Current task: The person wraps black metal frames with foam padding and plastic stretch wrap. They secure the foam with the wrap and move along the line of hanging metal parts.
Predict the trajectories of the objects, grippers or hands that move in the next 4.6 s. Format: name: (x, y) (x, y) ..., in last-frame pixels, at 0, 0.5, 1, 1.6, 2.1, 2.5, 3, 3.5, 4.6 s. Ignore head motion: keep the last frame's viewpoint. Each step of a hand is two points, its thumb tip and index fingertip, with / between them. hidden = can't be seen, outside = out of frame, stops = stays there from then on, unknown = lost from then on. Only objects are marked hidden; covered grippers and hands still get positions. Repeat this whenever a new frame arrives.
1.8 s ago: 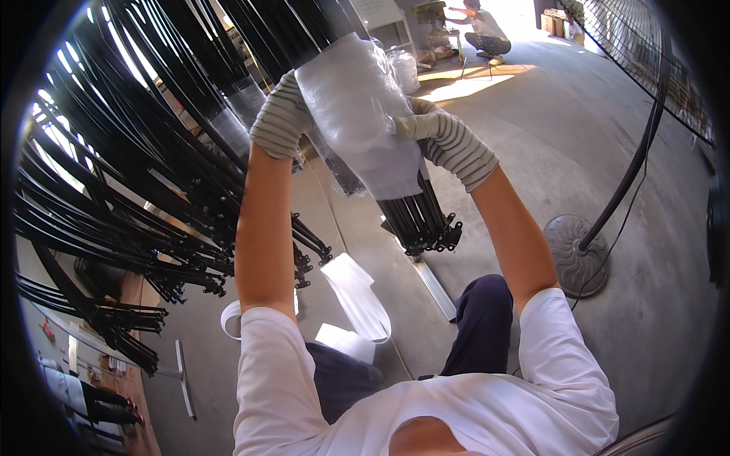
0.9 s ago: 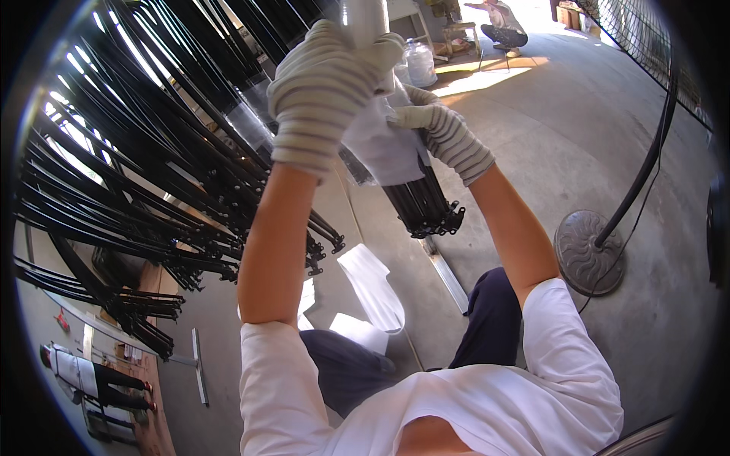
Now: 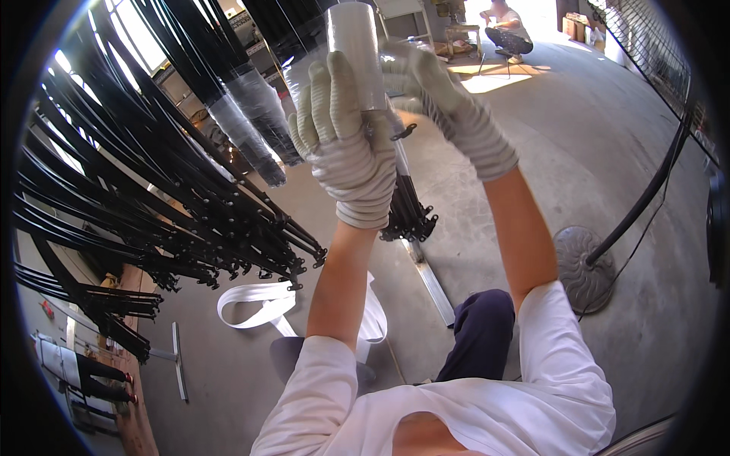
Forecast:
roll of clear stretch wrap: (356, 57) (342, 73) (374, 51) hidden hidden hidden hidden (272, 155) (292, 210)
foam-padded bundle of black metal frames: (382, 131) (313, 111) (320, 106) (318, 116) (332, 127) (329, 122) (299, 146) (310, 137) (309, 135)
left hand: (377, 106)/(333, 65) (356, 108)/(274, 108) (354, 117)/(276, 101) (340, 165)/(288, 148) (326, 174)/(295, 159) (336, 142)/(321, 117) (289, 127)/(294, 111) (266, 154)/(279, 130) (307, 224)/(270, 187)
right hand: (388, 88)/(375, 65) (314, 68)/(337, 60) (360, 27)/(348, 39) (313, 81)/(308, 88) (345, 72)/(333, 81) (344, 183)/(350, 76) (330, 180)/(291, 128) (339, 174)/(309, 103) (334, 173)/(315, 111)

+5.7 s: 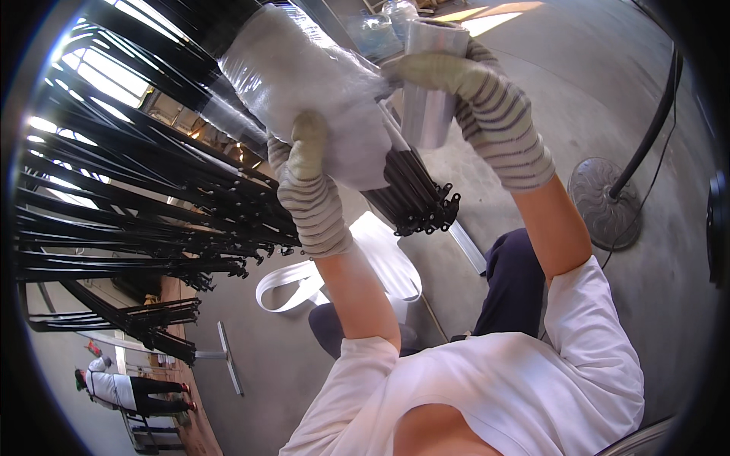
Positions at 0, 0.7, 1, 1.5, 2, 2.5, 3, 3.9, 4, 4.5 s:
roll of clear stretch wrap: (431, 87) (403, 88) (364, 120) (293, 188) (309, 222) (380, 156) (425, 156) hidden hidden hidden
foam-padded bundle of black metal frames: (319, 108) (332, 101) (313, 106) (311, 137) (321, 120) (307, 117) (341, 105) (326, 99) stops
left hand: (287, 124)/(292, 101) (284, 143)/(318, 104) (312, 158)/(327, 135) (315, 181)/(305, 167) (284, 236)/(294, 178) (405, 167)/(342, 145) (341, 156)/(323, 142) (353, 175)/(353, 169) (352, 175)/(355, 171) (344, 172)/(348, 165)
right hand: (427, 68)/(396, 65) (382, 63)/(383, 74) (343, 92)/(329, 100) (363, 194)/(355, 134) (348, 157)/(356, 112) (401, 166)/(389, 125) (404, 155)/(409, 122) (361, 125)/(342, 123) (362, 124)/(342, 122) (365, 113)/(344, 117)

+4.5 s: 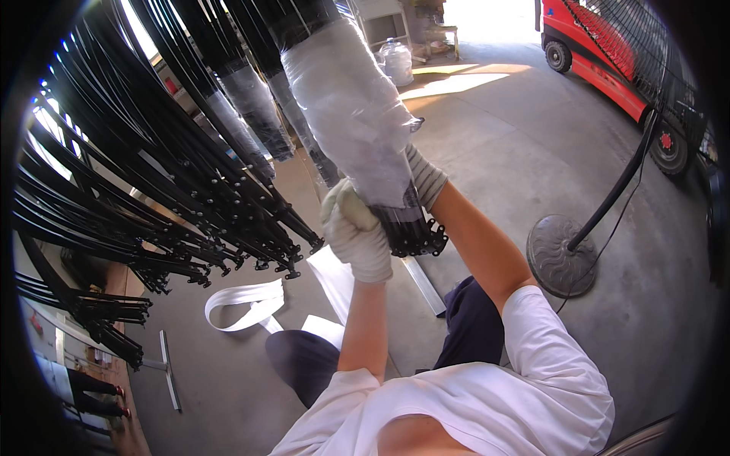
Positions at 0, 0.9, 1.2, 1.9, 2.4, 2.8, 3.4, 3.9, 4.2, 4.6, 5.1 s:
roll of clear stretch wrap: hidden hidden hidden (328, 263) (399, 241) (444, 274) hidden hidden hidden (331, 278) (339, 312)
foam-padded bundle of black metal frames: (354, 114) (292, 151) (314, 139) (356, 161) (348, 172) (357, 176) (372, 173) (341, 199) (314, 214) (350, 201) (352, 199)
left hand: (353, 192)/(353, 187) (322, 226)/(314, 207) (345, 219)/(341, 206) (325, 266)/(318, 223) (387, 263)/(369, 221) (359, 197)/(402, 156) (369, 207)/(392, 170) (324, 245)/(354, 230) (324, 266)/(330, 256) (315, 256)/(333, 243) (366, 335)/(343, 281)
right hand: (373, 143)/(352, 142) (317, 189)/(303, 187) (361, 179)/(353, 173) (368, 181)/(370, 162) (388, 261)/(391, 228) (491, 268)/(449, 243) (407, 215)/(389, 208) (379, 244)/(370, 242) (364, 212)/(352, 200) (368, 201)/(359, 187) (381, 229)/(376, 198)

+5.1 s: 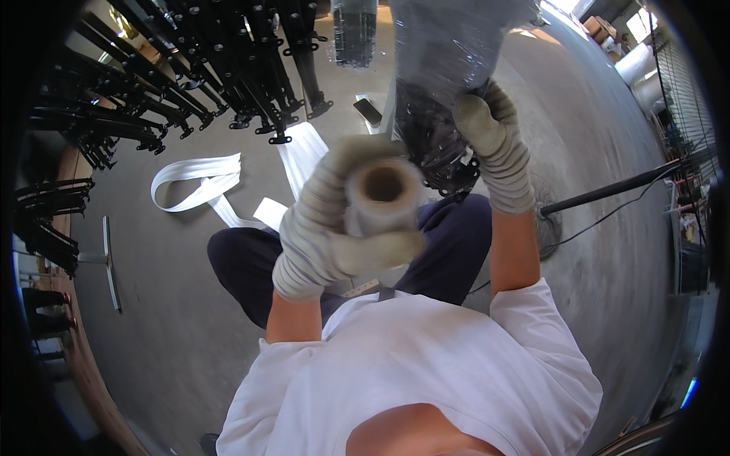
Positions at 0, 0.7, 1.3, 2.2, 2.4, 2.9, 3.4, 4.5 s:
roll of clear stretch wrap: (383, 199) (537, 184) (554, 156) (471, 174) (468, 171) (446, 186) (466, 212) (447, 220)
foam-padded bundle of black metal frames: (451, 51) (501, 74) (499, 73) (461, 33) (475, 24) outside outside (452, 12)
left hand: (422, 244)/(397, 155) (524, 204)/(515, 151) (512, 102)/(515, 92) (475, 127)/(480, 104) (491, 123)/(483, 103) (426, 155)/(409, 121) (357, 192)/(369, 151) (409, 244)/(440, 185)
right hand: (462, 105)/(447, 69) (531, 205)/(537, 156) (562, 153)/(548, 119) (526, 194)/(477, 162) (473, 191)/(471, 159) (457, 214)/(461, 163) (474, 237)/(476, 180) (489, 245)/(470, 191)

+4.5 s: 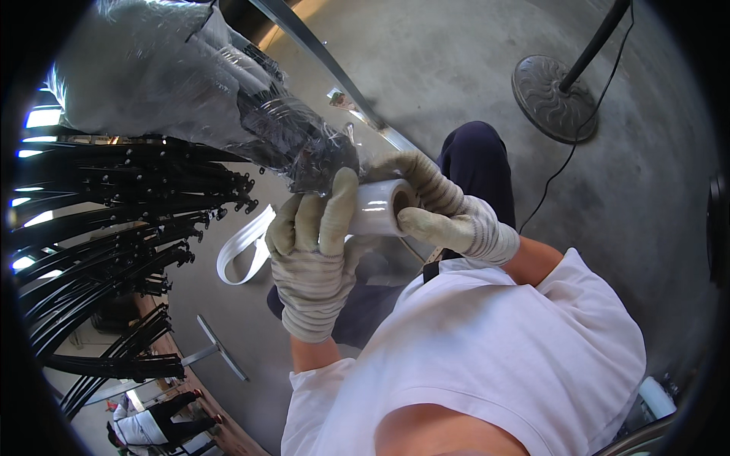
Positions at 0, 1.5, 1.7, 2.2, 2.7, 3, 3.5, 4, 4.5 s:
roll of clear stretch wrap: (371, 209) (250, 151) (284, 100) (289, 44) (288, 104) (291, 102) (284, 107) (271, 118) (278, 118)
foam-padded bundle of black metal frames: (188, 85) (178, 160) (216, 88) outside (219, 54) stops
left hand: (375, 237)/(342, 183) (263, 169)/(239, 154) (304, 125)/(271, 113) (309, 62)/(264, 43) (331, 160)/(271, 124) (365, 149)/(289, 122) (344, 165)/(304, 133) (382, 181)/(286, 135) (329, 178)/(282, 139)
right hand: (409, 219)/(373, 167) (273, 158)/(261, 123) (309, 84)/(298, 82) (356, 13)/(312, 28) (301, 81)/(280, 71) (299, 89)/(280, 80) (306, 141)/(282, 109) (322, 139)/(294, 110) (326, 106)/(304, 83)

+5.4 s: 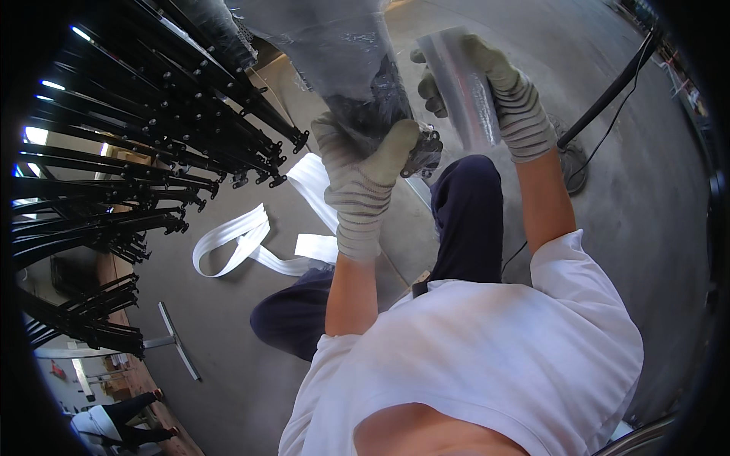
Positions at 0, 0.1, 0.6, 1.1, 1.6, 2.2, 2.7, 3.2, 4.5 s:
roll of clear stretch wrap: (462, 91) (454, 97) (449, 98) (357, 118) (279, 136) (286, 92) (258, 76) hidden (433, 66)
foam-padded bundle of black metal frames: (331, 46) (331, 47) (320, 22) (316, 4) (316, 24) (329, 46) (294, 29) (301, 20) (308, 14)
left hand: (413, 126)/(358, 106) (407, 130)/(353, 105) (385, 133)/(364, 129) (382, 181)/(356, 112) (352, 142)/(265, 132) (309, 108)/(288, 95) (289, 100)/(277, 86) (287, 107)/(281, 96) (329, 95)/(336, 79)
right hand: (465, 39)/(420, 60) (477, 44)/(417, 65) (471, 58)/(418, 62) (420, 198)/(399, 90) (345, 109)/(309, 62) (332, 131)/(342, 60) (367, 63)/(349, 56) (372, 44)/(331, 68) (435, 42)/(395, 56)

